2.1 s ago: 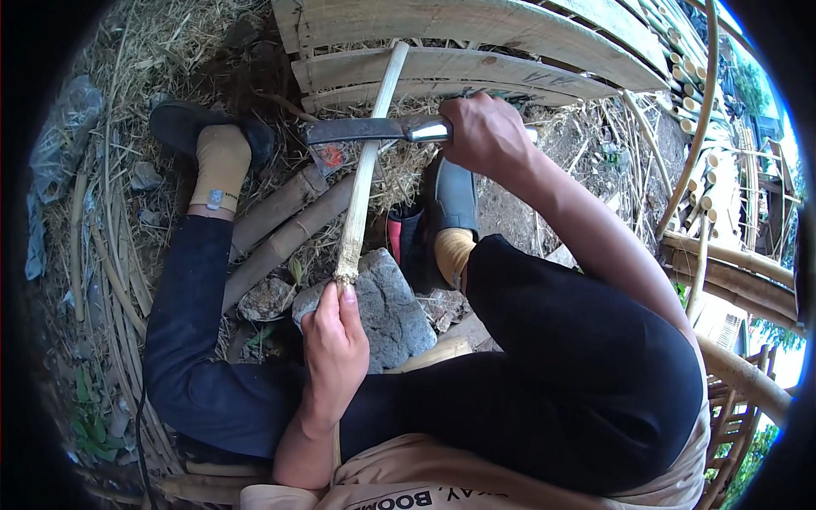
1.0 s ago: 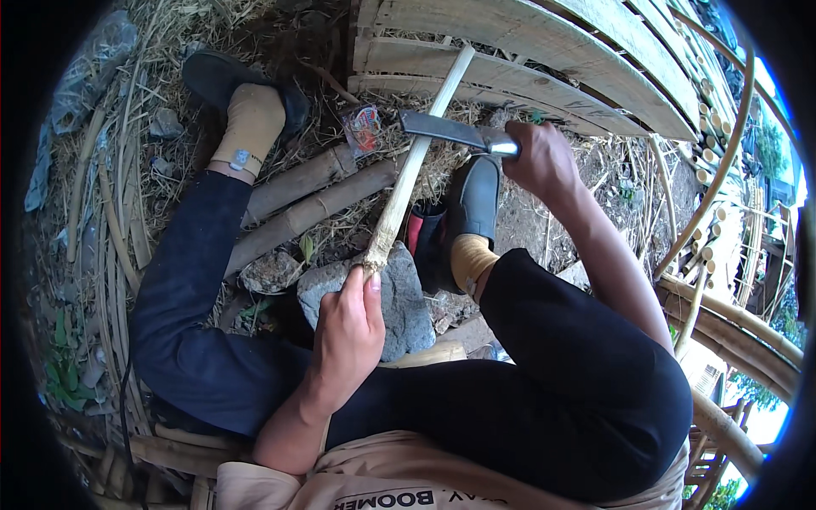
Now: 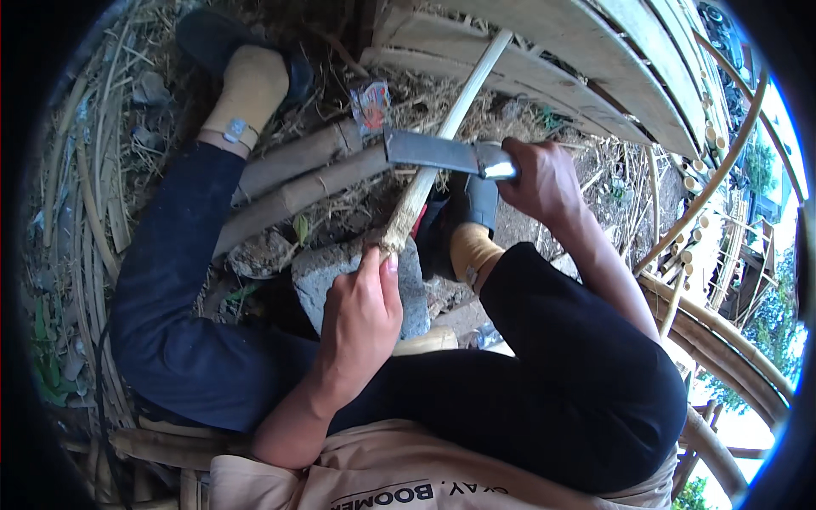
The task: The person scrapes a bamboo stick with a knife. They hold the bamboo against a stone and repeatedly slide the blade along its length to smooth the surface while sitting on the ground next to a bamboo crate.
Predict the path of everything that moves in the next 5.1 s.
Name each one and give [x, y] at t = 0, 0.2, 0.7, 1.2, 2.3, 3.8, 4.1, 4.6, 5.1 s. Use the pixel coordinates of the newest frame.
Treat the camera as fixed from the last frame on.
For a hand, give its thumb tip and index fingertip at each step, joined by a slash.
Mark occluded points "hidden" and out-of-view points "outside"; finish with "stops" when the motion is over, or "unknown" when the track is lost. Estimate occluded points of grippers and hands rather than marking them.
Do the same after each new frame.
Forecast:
pale bamboo stick: [405, 214] [410, 209] [404, 209] [400, 210] [384, 208] [434, 223] [437, 227] [454, 236] [407, 219]
broad knife with metal handle: [474, 157] [515, 124] [534, 108] [534, 90] [476, 131] [525, 113] [539, 112] [575, 119] [571, 134]
left hand: [393, 257]/[387, 259] [395, 263]/[388, 257] [387, 266]/[380, 256] [388, 264]/[379, 265] [372, 268]/[367, 291] [410, 314]/[403, 339] [410, 311]/[408, 340] [422, 314]/[416, 343] [389, 289]/[386, 316]
right hand: [507, 172]/[509, 159] [532, 149]/[532, 141] [557, 131]/[551, 119] [557, 121]/[558, 114] [515, 155]/[516, 145] [551, 141]/[553, 134] [563, 139]/[565, 131] [593, 146]/[593, 135] [578, 153]/[580, 144]

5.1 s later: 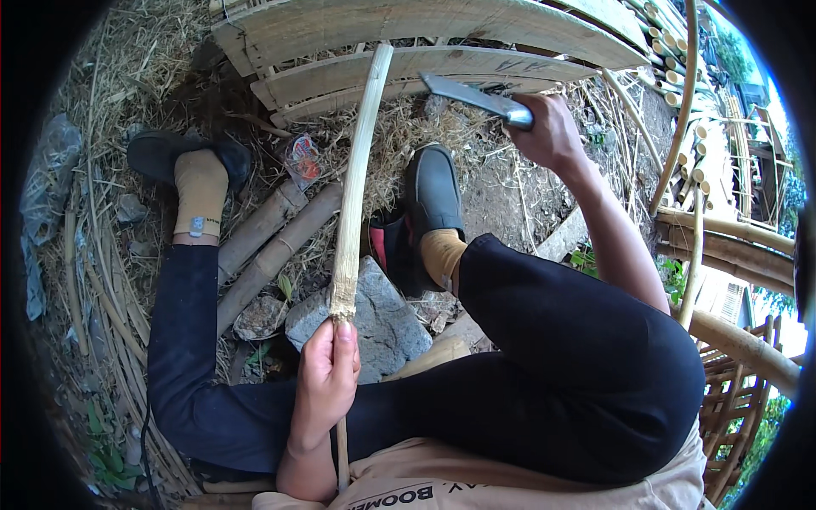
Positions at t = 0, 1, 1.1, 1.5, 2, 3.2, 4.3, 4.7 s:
pale bamboo stick: [347, 258] [381, 264] [384, 264] [393, 266] [401, 270] [350, 265] [372, 278] [376, 279]
broad knife with metal handle: [495, 105] [452, 97] [455, 98] [469, 104] [475, 109] [500, 99] [435, 123] [433, 133]
left hand: [348, 325]/[356, 349] [375, 345]/[373, 367] [377, 346]/[375, 367] [387, 351]/[382, 366] [389, 354]/[386, 373] [347, 351]/[357, 364] [366, 355]/[371, 371] [368, 352]/[379, 376]
right hand: [510, 120]/[509, 110] [482, 112]/[484, 100] [485, 112]/[485, 99] [491, 114]/[491, 101] [498, 115]/[496, 101] [501, 117]/[503, 107] [475, 137]/[474, 132] [473, 150]/[476, 142]

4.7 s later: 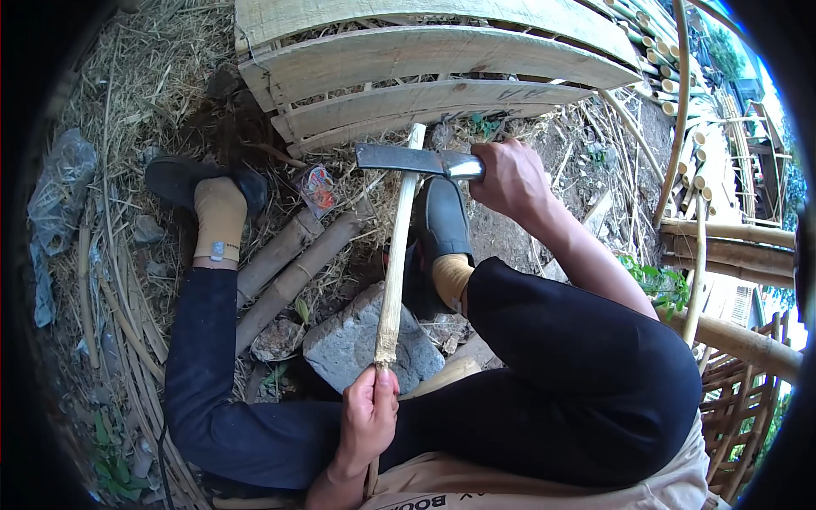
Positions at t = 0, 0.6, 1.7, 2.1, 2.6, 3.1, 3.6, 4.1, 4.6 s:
pale bamboo stick: [391, 302] [401, 303] [394, 303] [403, 293] [369, 294] [375, 292] [398, 299] [399, 303] [471, 315]
broad knife with metal handle: [441, 163] [459, 149] [447, 155] [471, 137] [459, 149] [444, 155] [462, 156] [457, 156] [482, 133]
left hand: [385, 371]/[395, 394] [393, 375]/[400, 398] [391, 378]/[396, 399] [391, 378]/[396, 397] [369, 370]/[378, 390] [384, 373]/[380, 394] [394, 379]/[394, 399] [399, 378]/[398, 396] [424, 382]/[421, 401]
right hand: [479, 178]/[481, 170] [490, 164]/[490, 158] [485, 165]/[486, 160] [496, 161]/[494, 156] [467, 168]/[472, 165] [465, 176]/[465, 170] [479, 173]/[476, 167] [481, 171]/[480, 165] [507, 152]/[508, 146]

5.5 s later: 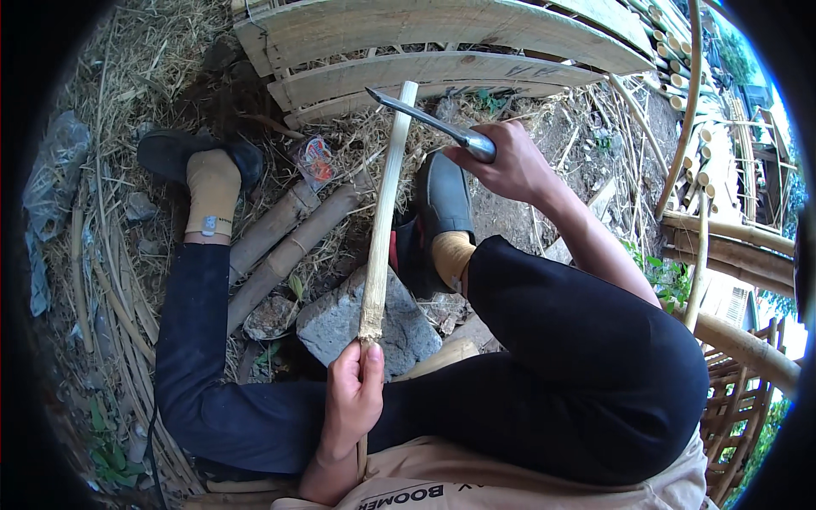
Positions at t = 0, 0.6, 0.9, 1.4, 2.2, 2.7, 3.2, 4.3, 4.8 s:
pale bamboo stick: [377, 270] [376, 271] [380, 271] [377, 274] [356, 269] [357, 263] [356, 262] [359, 263] [366, 262]
broad knife with metal handle: [456, 133] [481, 117] [494, 126] [469, 112] [450, 149] [417, 178] [414, 183] [405, 185] [409, 179]
left hand: [377, 346]/[378, 364] [380, 348]/[377, 371] [383, 348]/[378, 372] [373, 343]/[380, 366] [348, 328]/[362, 354] [349, 316]/[366, 332] [353, 316]/[364, 333] [354, 308]/[367, 329] [362, 311]/[372, 331]
right hand: [447, 157]/[469, 158] [470, 153]/[493, 161] [482, 158]/[499, 165] [480, 149]/[489, 167] [457, 176]/[479, 168] [450, 197]/[455, 181] [451, 194]/[450, 179] [442, 193]/[448, 181] [445, 174]/[447, 167]

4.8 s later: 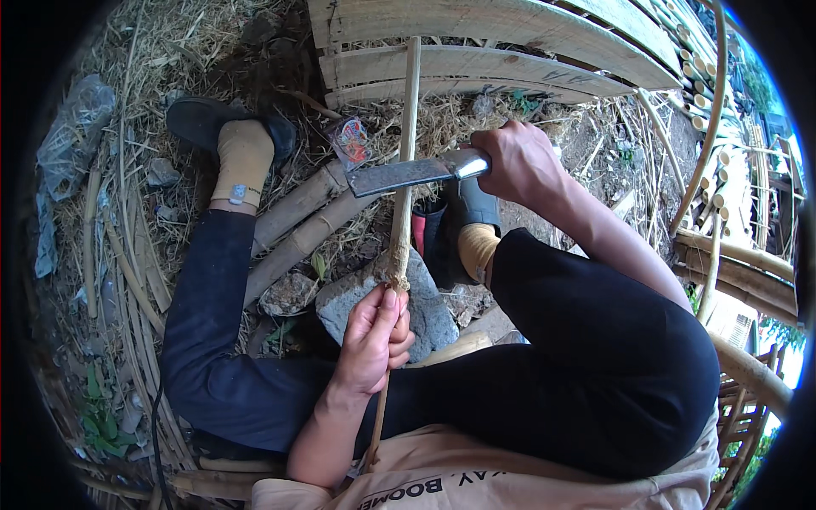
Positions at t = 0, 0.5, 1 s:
broad knife with metal handle: [446, 167] [478, 127] [450, 152]
right hand: [481, 165]/[484, 159] [506, 143]/[511, 140] [497, 142]/[497, 141]

